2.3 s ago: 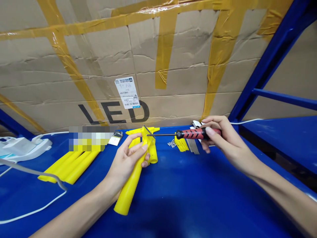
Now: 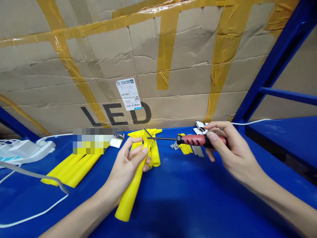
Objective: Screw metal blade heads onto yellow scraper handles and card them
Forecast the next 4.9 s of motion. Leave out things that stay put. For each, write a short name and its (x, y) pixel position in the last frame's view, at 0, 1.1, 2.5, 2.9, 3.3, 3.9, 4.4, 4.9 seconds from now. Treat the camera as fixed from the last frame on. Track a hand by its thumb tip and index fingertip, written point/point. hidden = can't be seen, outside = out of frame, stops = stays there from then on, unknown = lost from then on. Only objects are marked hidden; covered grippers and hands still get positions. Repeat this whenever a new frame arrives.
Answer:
red and black screwdriver: (190, 139) (185, 136) (195, 138) (194, 136) (195, 137) (201, 139) (198, 146) (194, 139)
yellow scraper with blade: (136, 175) (133, 172) (141, 179) (140, 174) (138, 176) (143, 178) (141, 174) (133, 165)
left hand: (154, 147)/(144, 141) (151, 145)/(141, 141) (158, 149)/(147, 144) (157, 148)/(146, 141) (157, 149)/(148, 142) (162, 150)/(151, 143) (160, 149)/(150, 143) (149, 140)/(141, 132)
right hand: (209, 132)/(205, 129) (202, 131)/(199, 123) (211, 126)/(207, 134) (205, 129)/(205, 134) (203, 139)/(201, 132) (207, 133)/(202, 138) (197, 152)/(187, 143) (192, 140)/(189, 132)

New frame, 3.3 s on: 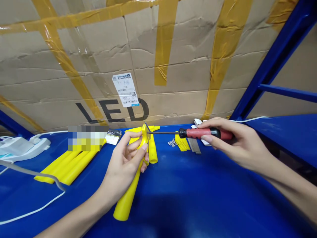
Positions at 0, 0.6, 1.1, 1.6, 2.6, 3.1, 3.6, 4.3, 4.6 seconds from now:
red and black screwdriver: (192, 134) (197, 135) (195, 143) (191, 136) (163, 162) (180, 164) stops
yellow scraper with blade: (133, 173) (138, 175) (136, 172) (128, 162) (127, 168) (161, 159) (170, 161) (164, 158) (175, 133)
black and white packaging card: hidden hidden hidden (223, 132) (223, 132) (228, 130) (231, 128) (216, 125) (210, 128)
left hand: (153, 146)/(144, 139) (158, 147)/(147, 140) (156, 146)/(146, 140) (145, 136)/(137, 129) (145, 143)/(141, 134) (184, 135)/(178, 130) (195, 139)/(192, 145) (184, 130)/(188, 142) (167, 114)/(170, 119)
right hand: (200, 136)/(198, 128) (204, 129)/(199, 134) (193, 149)/(184, 140) (189, 137)/(186, 129) (159, 155)/(161, 158) (220, 121)/(215, 124) (224, 127)/(217, 122) (213, 124)/(215, 116) (211, 118)/(209, 128)

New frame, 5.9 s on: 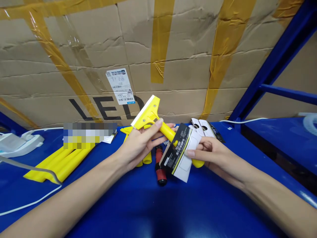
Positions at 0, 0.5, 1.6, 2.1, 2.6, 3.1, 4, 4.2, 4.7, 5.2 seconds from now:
yellow scraper with blade: (168, 134) (194, 162) (120, 147) (63, 146) (71, 144) (73, 145) (66, 146) (66, 145) (53, 153) (53, 153)
black and white packaging card: (181, 152) (180, 148) (135, 126) (77, 127) (79, 129) (79, 133) (75, 132) (78, 130) stops
left hand: (163, 119)/(165, 113) (169, 126)/(168, 126) (126, 151)/(134, 136) (64, 146)/(66, 146) (65, 146)/(67, 144) (71, 144)/(73, 143) (67, 147)/(65, 140) (71, 143)/(71, 135) (119, 146)/(121, 147) (127, 141)/(128, 139)
right hand: (183, 153)/(177, 145) (182, 155)/(179, 141) (143, 123)/(150, 123) (89, 122)/(90, 124) (86, 123)/(88, 123) (88, 129)/(90, 125) (85, 122)/(86, 123) (89, 123)/(90, 124) (127, 132)/(130, 134) (150, 132)/(151, 131)

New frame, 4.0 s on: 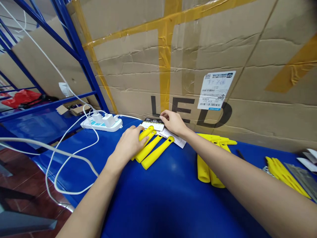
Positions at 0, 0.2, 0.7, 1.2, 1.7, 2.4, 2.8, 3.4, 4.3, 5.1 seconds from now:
yellow scraper handle: (203, 163) (203, 163) (203, 163) (196, 161) (184, 147) (249, 153) (242, 154) (242, 161) stops
left hand: (148, 136)/(145, 129) (157, 135)/(154, 126) (222, 157)/(216, 157) (211, 149)/(207, 147) (203, 148)/(206, 142) (284, 165)/(295, 144) (285, 166)/(283, 151) (280, 176)/(280, 165) (284, 178)/(281, 165) (287, 178)/(282, 164)
right hand: (161, 117)/(160, 117) (169, 119)/(167, 120) (250, 147)/(240, 147) (272, 155)/(261, 150) (270, 155)/(257, 148) outside outside outside outside outside

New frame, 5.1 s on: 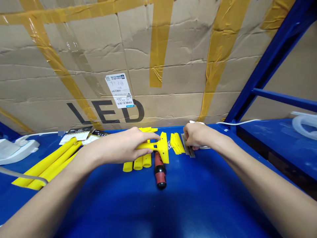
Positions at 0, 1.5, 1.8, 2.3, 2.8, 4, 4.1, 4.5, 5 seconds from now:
yellow scraper handle: (144, 146) (139, 144) stops
metal scraper blade: (187, 145) (164, 144) (162, 142) (162, 141) (161, 141) (161, 142) (161, 141) (160, 141) (162, 145)
yellow blade clamp plate: hidden hidden hidden hidden (179, 142) (177, 130) (178, 129) (166, 133) (160, 139)
left hand: (153, 150)/(160, 140) (146, 148)/(148, 144) (145, 148)/(150, 140) (146, 146)/(146, 144) (145, 146)/(148, 140) (145, 147)/(148, 141) stops
right hand: (196, 147)/(189, 142) (161, 146)/(158, 122) (158, 148)/(160, 142) (156, 133)/(159, 122) (178, 143)/(175, 134) (175, 127)/(180, 130) (174, 128)/(182, 130) (163, 137)/(163, 124) (153, 143)/(164, 137)

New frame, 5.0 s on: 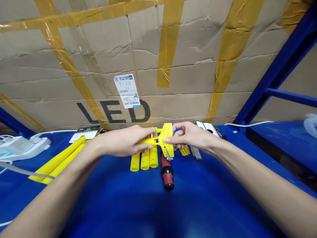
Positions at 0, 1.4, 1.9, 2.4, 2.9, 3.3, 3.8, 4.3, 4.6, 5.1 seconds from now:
yellow scraper handle: (146, 142) (145, 140) (139, 139) (139, 140) (140, 143) (141, 143) (141, 140) stops
metal scraper blade: (170, 145) (168, 141) (161, 141) (160, 143) (161, 148) (164, 150) (165, 144) (165, 142) (162, 143) (160, 143)
yellow blade clamp plate: (168, 139) (163, 139) (156, 140) (156, 141) (157, 146) (158, 146) (159, 143) (160, 142) (157, 141) (155, 142)
small metal screw: hidden hidden hidden hidden (167, 137) (158, 136) (159, 135) (161, 134) (158, 134) (156, 134)
left hand: (152, 146)/(154, 142) (162, 138)/(150, 144) (155, 137)/(141, 142) (155, 139)/(141, 144) (157, 143)/(144, 149) (158, 143)/(148, 149) (160, 142)/(149, 147) (162, 140)/(150, 146) (157, 143)/(145, 145) (155, 142)/(142, 144)
right hand: (162, 144)/(172, 138) (164, 146)/(166, 143) (179, 144)/(177, 145) (174, 144)/(171, 147) (171, 138)/(171, 136) (165, 138)/(165, 145) (169, 139)/(163, 139) (175, 135)/(166, 132) (180, 140)/(175, 140) (176, 147)/(173, 148)

